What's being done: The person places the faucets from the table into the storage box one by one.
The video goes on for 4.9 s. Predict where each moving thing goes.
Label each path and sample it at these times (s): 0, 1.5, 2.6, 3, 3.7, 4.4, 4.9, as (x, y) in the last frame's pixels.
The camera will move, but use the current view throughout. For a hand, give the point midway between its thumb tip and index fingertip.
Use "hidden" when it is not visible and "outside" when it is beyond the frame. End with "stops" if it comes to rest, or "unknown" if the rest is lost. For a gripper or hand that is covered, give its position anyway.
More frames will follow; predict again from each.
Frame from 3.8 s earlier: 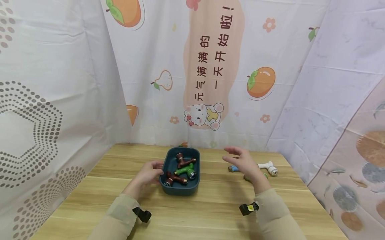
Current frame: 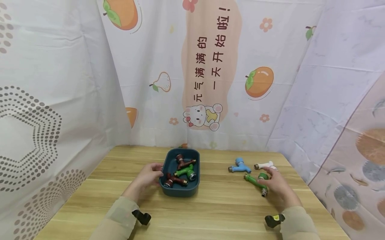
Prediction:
green plastic faucet: (258, 182) (258, 181) (260, 179) (260, 176) (262, 171) (255, 169) (243, 167)
right hand: (261, 176) (260, 180) (262, 178) (263, 175) (264, 171) (257, 169) (245, 165)

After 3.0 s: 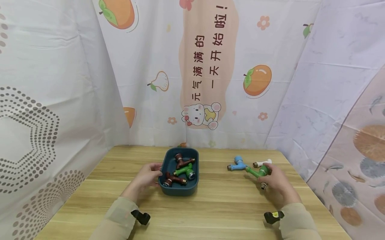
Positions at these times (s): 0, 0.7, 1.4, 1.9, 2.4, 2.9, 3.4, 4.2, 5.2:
green plastic faucet: (259, 174) (260, 169) (254, 167) (242, 165) (231, 162) (220, 159) (209, 158) (196, 159) (185, 165)
right hand: (262, 173) (263, 168) (255, 167) (244, 164) (232, 161) (220, 157) (208, 156) (194, 157) (183, 164)

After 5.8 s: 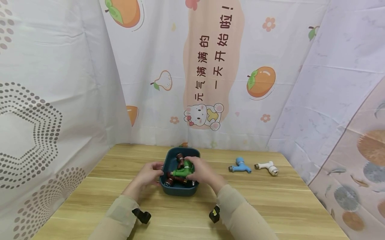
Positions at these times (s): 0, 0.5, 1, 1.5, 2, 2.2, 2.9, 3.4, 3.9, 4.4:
right hand: (183, 170) (183, 171) (184, 170) (186, 168) (192, 162) (194, 160) (204, 152) (213, 149) (225, 146) (233, 147)

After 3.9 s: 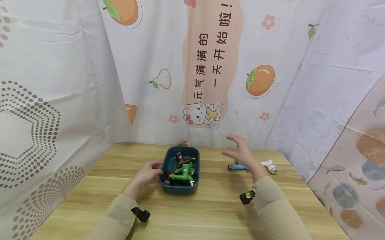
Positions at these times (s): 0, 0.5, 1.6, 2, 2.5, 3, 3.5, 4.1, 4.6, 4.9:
right hand: (224, 145) (232, 146) (240, 154) (241, 157) (242, 161) (241, 166) (241, 169) (244, 172) (245, 175) (245, 175)

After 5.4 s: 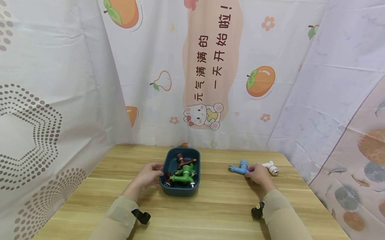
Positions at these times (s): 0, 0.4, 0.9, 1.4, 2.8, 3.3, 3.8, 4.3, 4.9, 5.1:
light blue plastic faucet: (242, 169) (243, 168) (243, 161) (241, 154) (229, 151) (218, 150) (206, 150) (199, 152) (192, 155) (190, 157)
right hand: (246, 175) (247, 174) (247, 167) (245, 159) (232, 155) (220, 154) (208, 153) (200, 155) (194, 158) (193, 158)

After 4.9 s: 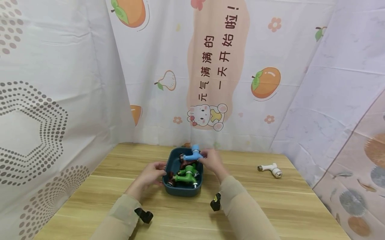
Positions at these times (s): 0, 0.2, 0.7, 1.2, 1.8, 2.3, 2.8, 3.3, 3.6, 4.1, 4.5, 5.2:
light blue plastic faucet: (195, 155) (193, 157) (192, 164) stops
right hand: (198, 158) (196, 159) (196, 159) (199, 157) (205, 153) (216, 149) (227, 147) (239, 148) (245, 148) (258, 149) (266, 152) (274, 159)

